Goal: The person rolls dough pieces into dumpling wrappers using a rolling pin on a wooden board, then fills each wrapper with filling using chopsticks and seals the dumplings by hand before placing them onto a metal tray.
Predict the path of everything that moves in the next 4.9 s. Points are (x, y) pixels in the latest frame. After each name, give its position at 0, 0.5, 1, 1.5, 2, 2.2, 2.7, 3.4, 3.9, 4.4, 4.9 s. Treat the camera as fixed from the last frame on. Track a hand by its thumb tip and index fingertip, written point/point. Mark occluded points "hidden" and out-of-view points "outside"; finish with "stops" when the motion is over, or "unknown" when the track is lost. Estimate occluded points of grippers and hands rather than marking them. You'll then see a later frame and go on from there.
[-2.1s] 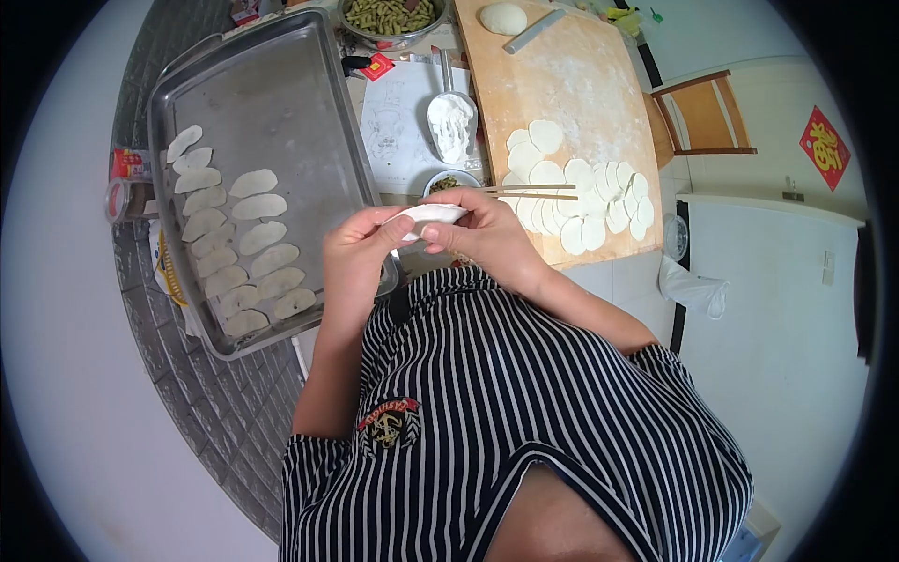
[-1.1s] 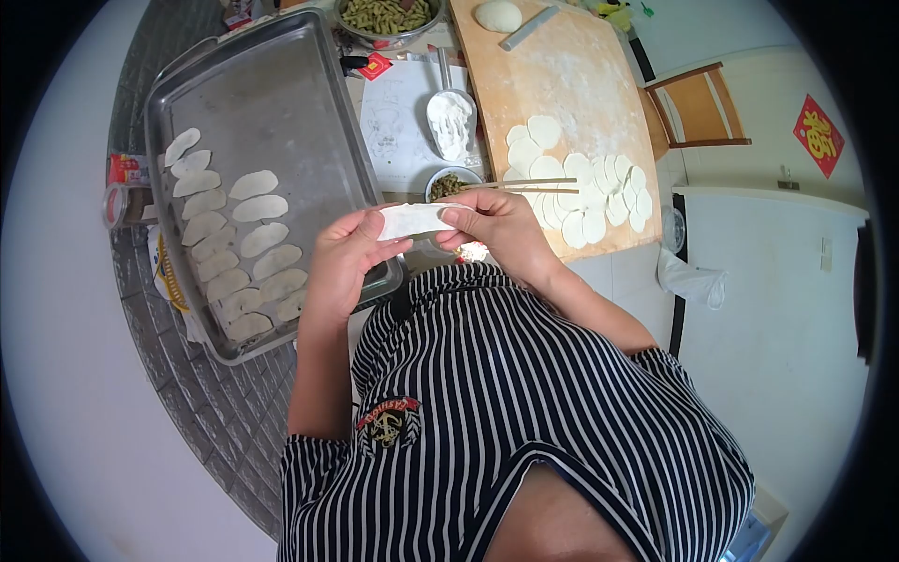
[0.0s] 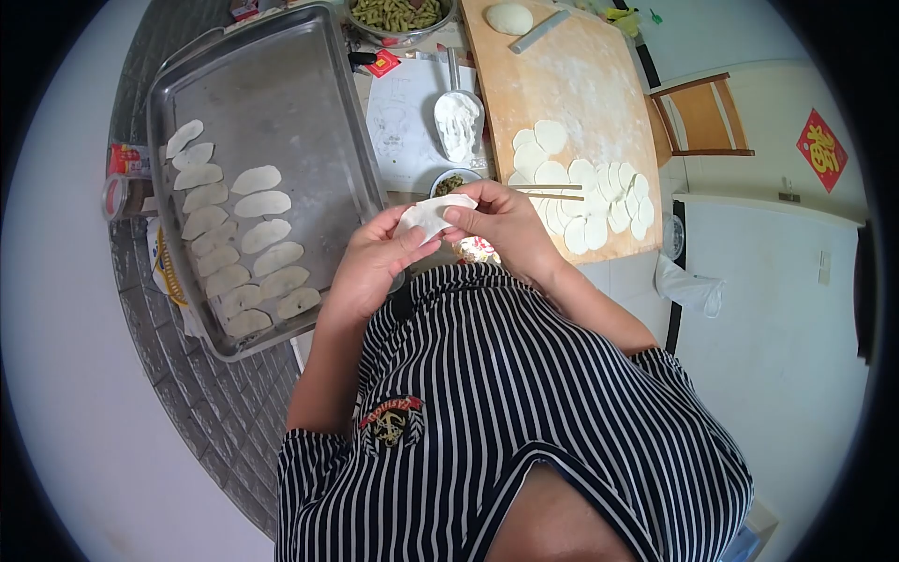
white folded dumpling: (434, 215) (430, 216) (435, 210) (369, 199) (257, 153) stops
dumpling wrapper with filling: hidden hidden hidden hidden hidden hidden (596, 215) (587, 205) (505, 234) (413, 292) (416, 285)
left hand: (420, 219)/(428, 208) (403, 225)/(408, 213) (406, 219)/(418, 200) (349, 193)/(363, 188) (231, 150)/(236, 148) (203, 156)/(202, 150) (342, 221)/(341, 209) (567, 228)/(572, 195) (511, 229)/(514, 225) (401, 284)/(403, 270) (405, 279)/(404, 264)
right hand: (448, 210)/(443, 203) (458, 202)/(453, 205) (458, 198)/(445, 201) (456, 204)/(443, 196) (468, 217)/(453, 214) (497, 230)/(485, 230) (599, 213)/(602, 216) (598, 214)/(600, 211) (554, 221)/(550, 193) (548, 171)/(532, 175) (520, 191)/(510, 192)

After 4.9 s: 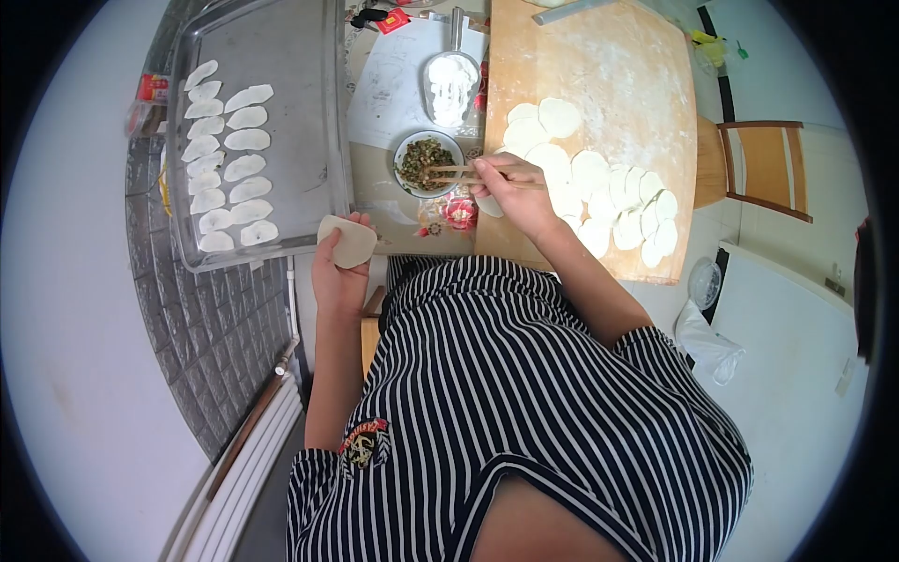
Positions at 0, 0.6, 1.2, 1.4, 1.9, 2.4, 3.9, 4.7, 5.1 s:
dumpling wrapper with filling: (347, 240) (354, 224) (385, 194) (410, 187) (405, 185) (384, 183) (480, 270) hidden hidden
pair of wooden chopsticks: (485, 174) (492, 165) (500, 162) (502, 168) (495, 169) (495, 162) (523, 160) stops
left hand: (334, 231)/(343, 217) (341, 213)/(351, 198) (357, 186)/(376, 170) (375, 171)/(411, 156) (375, 171)/(407, 155) (341, 167)/(383, 149) (525, 315)/(519, 225) (454, 203)/(487, 190) (488, 210)/(494, 221)
right hand: (479, 162)/(473, 163) (501, 144)/(487, 155) (535, 137)/(510, 146) (523, 141)/(496, 154) (526, 138)/(498, 151) (492, 150)/(486, 153) (507, 273)/(521, 245) (515, 215)/(463, 174) (506, 227)/(459, 181)

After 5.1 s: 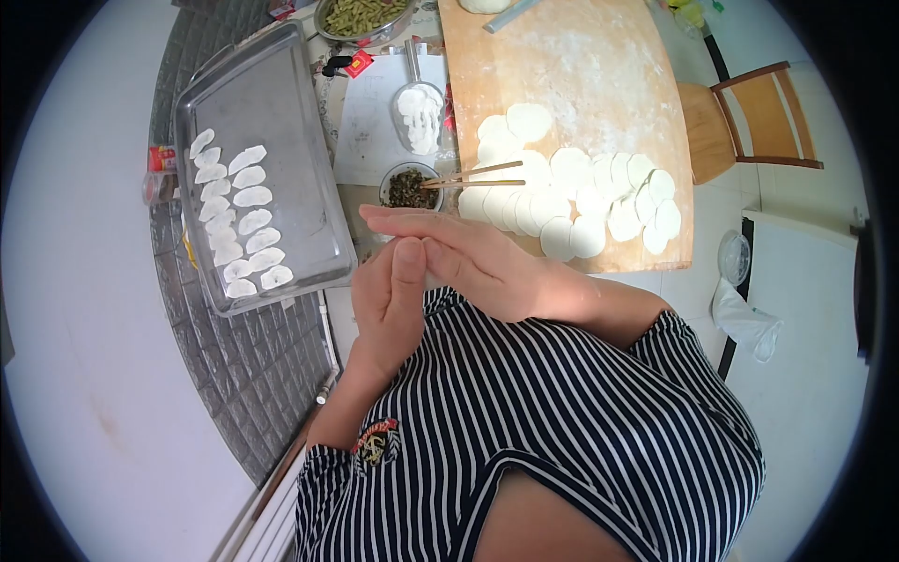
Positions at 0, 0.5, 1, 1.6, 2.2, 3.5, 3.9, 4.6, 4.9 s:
dumpling wrapper with filling: hidden hidden (401, 246) (428, 227) (420, 219) (414, 217) stops
left hand: (405, 240)/(431, 245) (415, 236)/(430, 256) (364, 220)/(423, 229) (408, 221)/(413, 201) (416, 220)/(415, 198) (403, 222)/(408, 212) (398, 221)/(404, 211) (367, 213)/(401, 211) (362, 215)/(396, 209)
right hand: (426, 251)/(380, 220) (437, 254)/(391, 216) (420, 241)/(408, 188) (416, 238)/(405, 226) (423, 222)/(415, 221) (426, 225)/(423, 226) (432, 219)/(428, 217) (441, 212)/(433, 203) (434, 217)/(433, 217)

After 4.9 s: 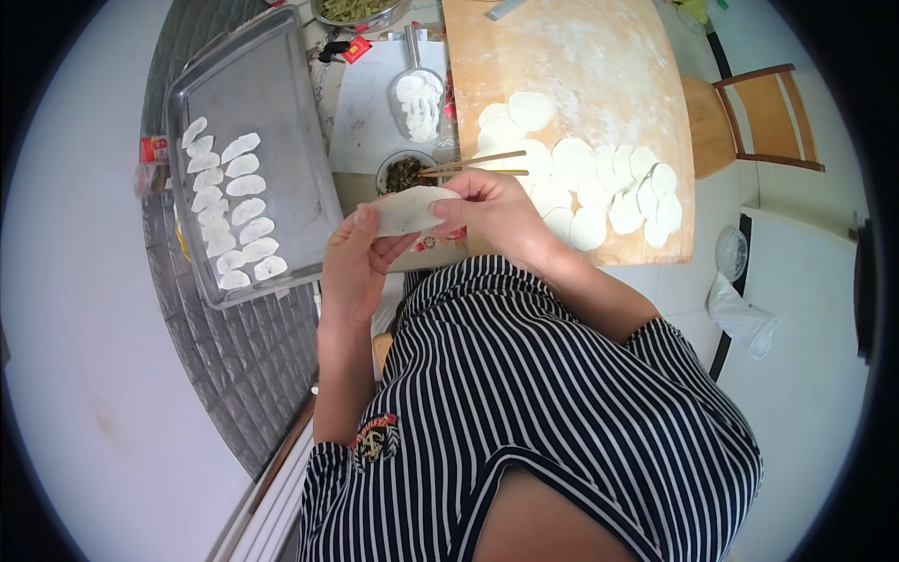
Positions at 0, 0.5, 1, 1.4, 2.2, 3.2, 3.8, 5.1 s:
dumpling wrapper with filling: (412, 211) (404, 206) (389, 192) (246, 137) (235, 126) stops
round white dumpling wrapper: hidden hidden hidden hidden (595, 198) (543, 198) (373, 240) (345, 254)
left hand: (360, 205)/(395, 199) (389, 215)/(393, 195) (350, 188)/(377, 182) (229, 139)/(240, 134) (306, 154)/(309, 141) (529, 211)/(545, 170) (362, 234)/(379, 219) (328, 242)/(341, 233)
right hand: (435, 207)/(434, 208) (426, 205)/(425, 204) (424, 189)/(418, 185) (439, 177)/(428, 177) (596, 198)/(602, 201) (557, 209)/(565, 201) (463, 173)/(456, 161) (466, 164)/(463, 171)

